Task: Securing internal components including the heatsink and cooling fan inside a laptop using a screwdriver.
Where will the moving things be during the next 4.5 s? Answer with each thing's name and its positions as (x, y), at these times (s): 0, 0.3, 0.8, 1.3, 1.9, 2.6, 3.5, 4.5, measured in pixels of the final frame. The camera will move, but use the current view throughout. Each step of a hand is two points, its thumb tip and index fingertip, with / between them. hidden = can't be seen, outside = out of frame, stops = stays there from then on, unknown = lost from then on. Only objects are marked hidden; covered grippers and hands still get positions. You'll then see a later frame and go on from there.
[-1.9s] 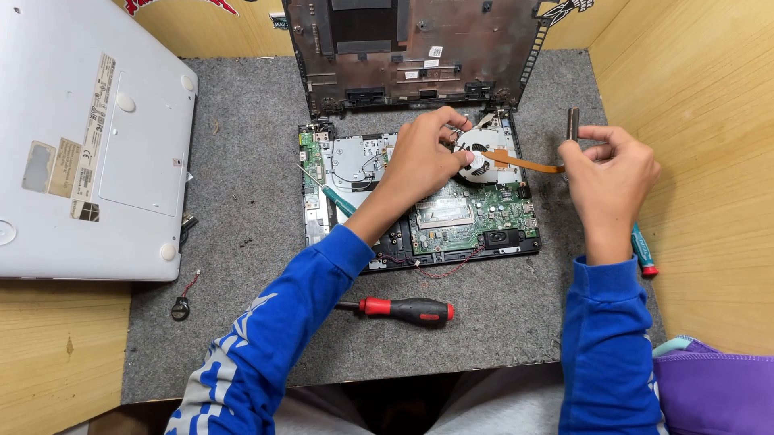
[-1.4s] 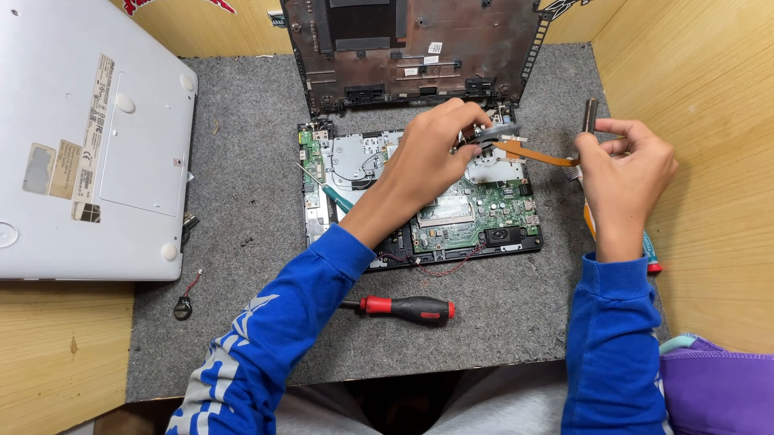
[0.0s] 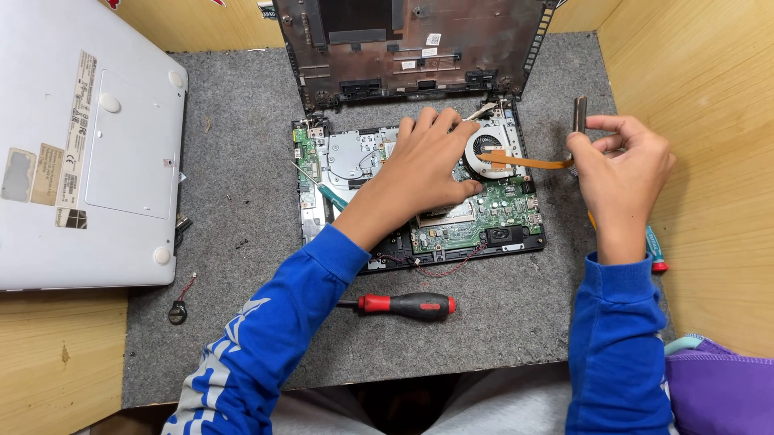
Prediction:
left hand: (483, 190)/(476, 128) (458, 165)/(481, 127) (485, 169)/(478, 150) (479, 168)/(470, 159) (481, 153)/(467, 158) (474, 136)/(480, 141) (463, 135)/(469, 125) (481, 165)/(469, 158)
right hand: (579, 135)/(585, 123) (562, 143)/(569, 130) (572, 138)/(579, 126) (568, 138)/(575, 126) (565, 138)/(573, 127) (567, 136)/(574, 125) stops

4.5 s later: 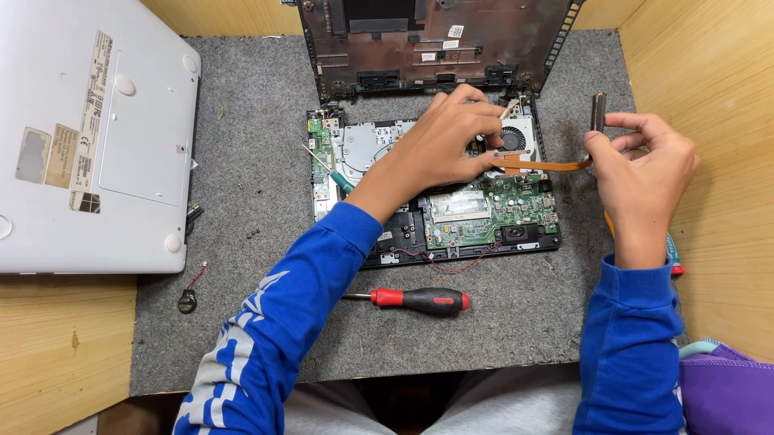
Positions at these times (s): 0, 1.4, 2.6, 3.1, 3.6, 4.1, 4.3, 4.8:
copper pipe heatsink: (559, 167) (508, 180) (505, 179) (506, 179) (505, 178) (496, 179) stops
left hand: (502, 161)/(489, 153) (497, 149)/(495, 144) (495, 158)/(488, 156) (499, 157)/(490, 154) (498, 157)/(498, 135) (483, 152)/(474, 141) (493, 187)/(469, 164) (466, 149)/(460, 151)
right hand: (593, 133)/(603, 120) (545, 150)/(551, 134) (517, 158)/(524, 124) (531, 159)/(535, 128) (529, 164)/(529, 126) (513, 158)/(526, 128) (505, 166)/(526, 129) (507, 170)/(527, 127)

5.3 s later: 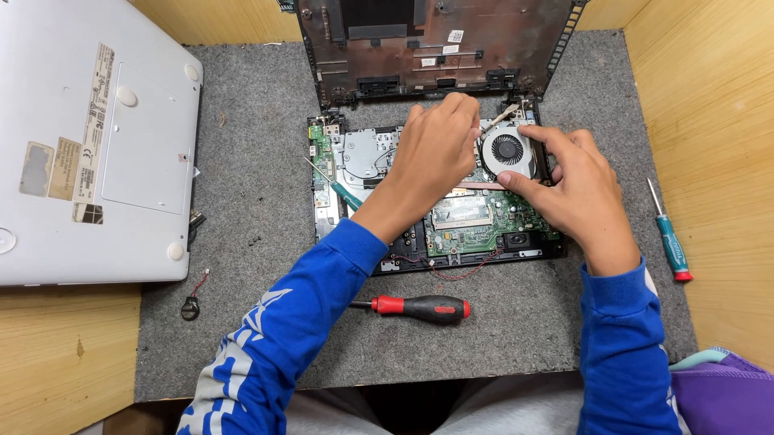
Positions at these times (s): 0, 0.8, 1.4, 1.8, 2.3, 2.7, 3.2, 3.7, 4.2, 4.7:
copper pipe heatsink: (491, 186) (505, 186) stops
red and black screwdriver: (418, 308) (418, 308) (418, 308) (418, 308) (418, 308) (471, 299) (543, 286) (623, 333) (689, 285) (593, 120)
left hand: (472, 130)/(470, 135) (485, 158)/(487, 134) (495, 163)/(484, 147) (479, 164)/(482, 146) (448, 200)/(460, 132) (445, 197)/(456, 144) (433, 188)/(453, 147) (450, 196)/(440, 169) (447, 193)/(440, 170) (443, 189)/(445, 173)
right hand: (507, 179)/(526, 133) (539, 168)/(538, 132) (525, 167)/(537, 142) (521, 165)/(542, 134) (467, 329)/(476, 264) (500, 320)/(506, 297) (605, 299)/(614, 266) (613, 344)/(691, 292) (700, 297)/(728, 252) (566, 118)/(605, 83)

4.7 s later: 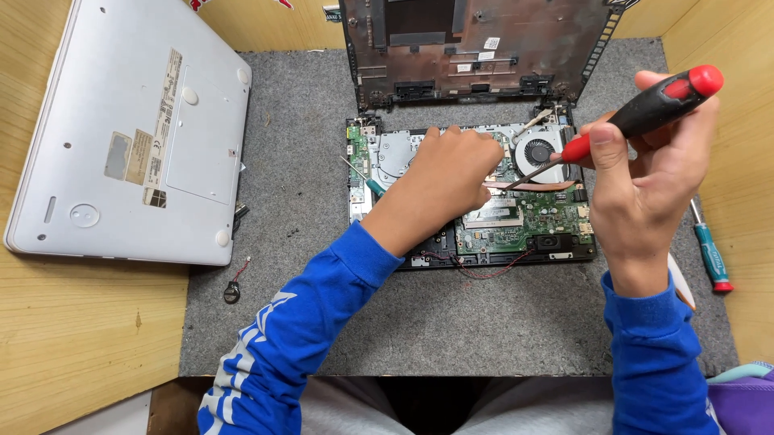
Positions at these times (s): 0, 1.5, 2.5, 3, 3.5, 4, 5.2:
red and black screwdriver: (629, 121) (603, 136) (623, 126) (613, 115) (590, 112) (649, 109) (608, 122)
left hand: (473, 189)/(476, 173) (470, 193)/(479, 168) (576, 168)/(565, 153) (568, 151)/(581, 141) (567, 158)/(572, 154) (575, 161)/(576, 136) (449, 168)/(462, 174)
right hand: (602, 117)/(642, 84) (574, 147)/(596, 115) (553, 122)/(579, 134) (582, 126)/(602, 85) (574, 140)/(584, 85) (597, 116)/(629, 87) (568, 123)/(594, 97)

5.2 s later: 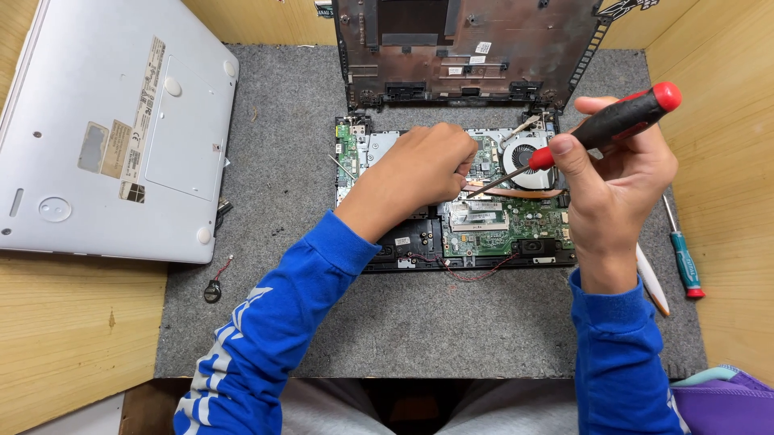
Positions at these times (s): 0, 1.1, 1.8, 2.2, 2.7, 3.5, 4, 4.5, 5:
copper pipe heatsink: (524, 193) (526, 193) (523, 194) (522, 192) (521, 193) (478, 190) (485, 190) (516, 194) (521, 197)
red and black screwdriver: (595, 130) (587, 145) (584, 154) (582, 149) (582, 152) (521, 162) (521, 164) (557, 150) (586, 147)
left hand: (438, 170)/(451, 177) (466, 189)/(467, 181) (468, 204)/(464, 182) (465, 198)/(464, 183) (460, 187)/(475, 160) (464, 194)/(470, 165) (457, 193)/(469, 166) (465, 186)/(468, 167) (476, 197)/(472, 171)
right hand: (556, 130)/(582, 106) (555, 159)/(576, 157) (558, 176)/(562, 155) (558, 171)/(567, 158) (559, 172)/(573, 164) (489, 192)/(518, 165) (499, 182)/(511, 166) (527, 160)/(529, 138) (553, 155)/(568, 153)

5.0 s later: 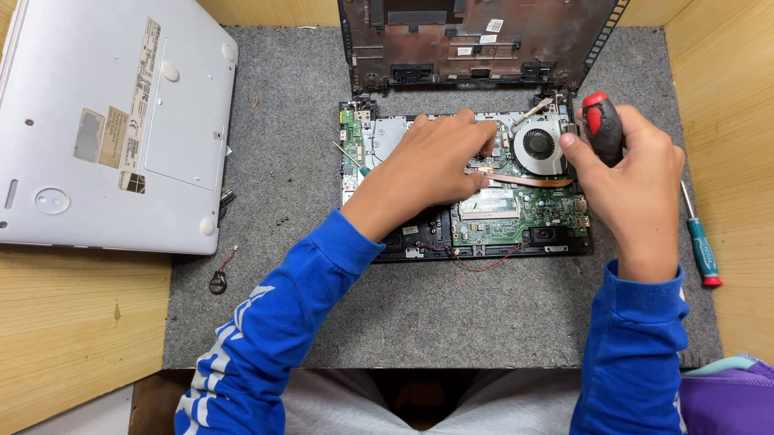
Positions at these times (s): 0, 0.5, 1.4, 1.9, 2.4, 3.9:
red and black screwdriver: (603, 129) (592, 139) (708, 71) (686, 90) (651, 95) (611, 76)
left hand: (486, 184)/(483, 157) (472, 182)/(475, 163) (464, 180)/(485, 155) (472, 184)/(482, 166) (474, 183)/(483, 163) (703, 89)/(677, 83)
right hand: (569, 138)/(585, 137) (571, 153)/(587, 151) (679, 39)/(635, 111) (604, 111)/(663, 91) (577, 112)/(630, 93) (564, 111)/(579, 111)

